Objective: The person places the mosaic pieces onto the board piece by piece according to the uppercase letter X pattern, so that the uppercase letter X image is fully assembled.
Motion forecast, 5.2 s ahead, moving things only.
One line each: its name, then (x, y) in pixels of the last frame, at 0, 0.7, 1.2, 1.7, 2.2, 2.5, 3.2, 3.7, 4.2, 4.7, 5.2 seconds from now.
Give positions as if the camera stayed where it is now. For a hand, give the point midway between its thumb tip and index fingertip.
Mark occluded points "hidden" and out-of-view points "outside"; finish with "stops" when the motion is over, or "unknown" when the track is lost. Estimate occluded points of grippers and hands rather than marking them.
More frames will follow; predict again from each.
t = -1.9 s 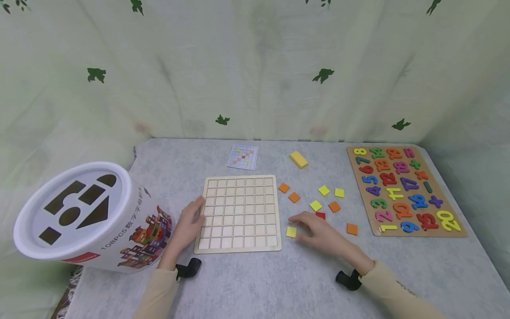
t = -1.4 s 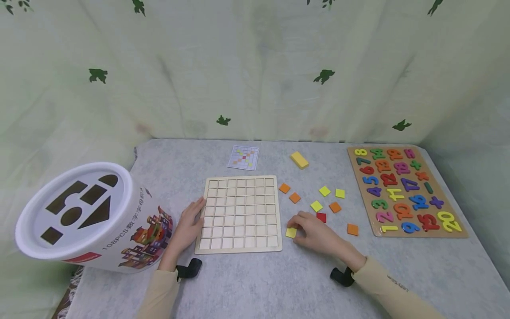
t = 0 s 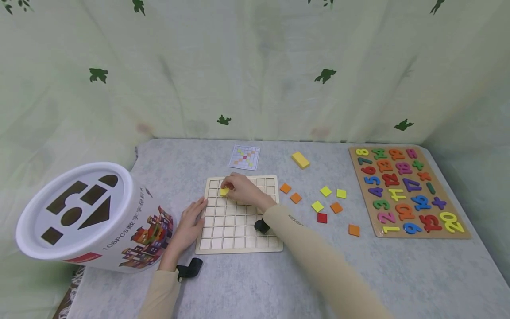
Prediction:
orange square mosaic tile: (285, 189) (285, 189) (285, 188) (286, 188) (272, 188) (261, 190) stops
yellow square mosaic tile: (326, 191) (326, 191) (326, 191) (326, 191) (326, 191) (326, 191) (325, 192) (325, 192) (298, 191) (240, 200) (231, 201)
right hand: (219, 191) (216, 190) (246, 185) (277, 189) (265, 189) (255, 191) (293, 184) (317, 193) (288, 193) (234, 200) (225, 200)

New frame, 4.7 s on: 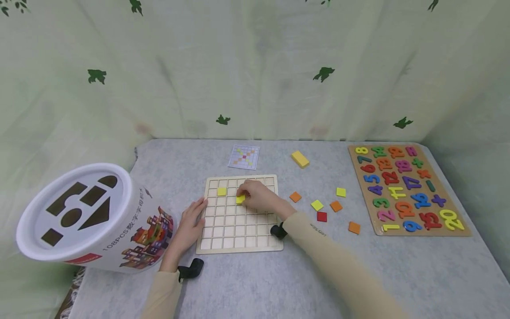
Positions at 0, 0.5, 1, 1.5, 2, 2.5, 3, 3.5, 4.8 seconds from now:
orange square mosaic tile: (296, 197) (296, 197) (295, 197) (295, 198) (286, 198) (250, 201) stops
red square mosaic tile: (322, 216) (322, 216) (322, 216) (322, 216) (322, 216) (322, 216) (322, 216) (321, 216) (250, 210)
right hand: (233, 199) (224, 200) (273, 189) (289, 197) (279, 198) (245, 201) (256, 196) (311, 210) (243, 212)

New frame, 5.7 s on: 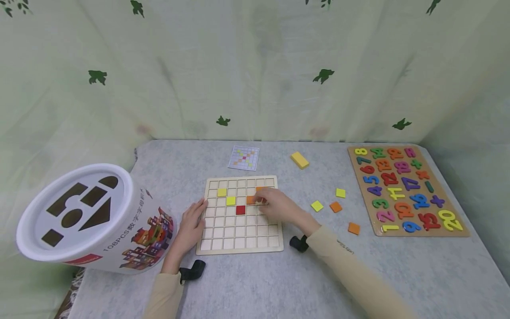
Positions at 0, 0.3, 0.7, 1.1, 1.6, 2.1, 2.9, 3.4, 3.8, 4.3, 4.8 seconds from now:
orange square mosaic tile: (335, 207) (335, 208) (336, 208) (330, 206) (281, 211) (232, 222) stops
yellow square mosaic tile: (317, 206) (317, 206) (317, 206) (317, 206) (317, 206) (317, 206) (317, 206) (316, 205) (315, 208) (268, 213) (251, 220)
right hand: (251, 205) (294, 203) (326, 209) (321, 207) (273, 212) (225, 222) (247, 212) (306, 205) (308, 208) (262, 214) (246, 219)

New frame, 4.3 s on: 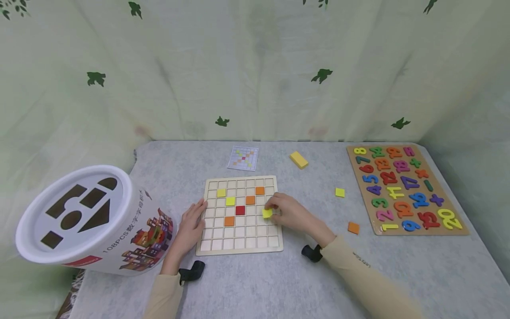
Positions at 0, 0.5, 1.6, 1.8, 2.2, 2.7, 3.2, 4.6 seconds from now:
yellow square mosaic tile: (267, 213) (251, 220) stops
orange square mosaic tile: (353, 228) (353, 228) (353, 227) (351, 227) (318, 222) (246, 227) (218, 233) (218, 233)
right hand: (262, 214) (246, 219) (341, 227) (339, 227) (307, 223) (236, 228) (208, 233) (321, 195)

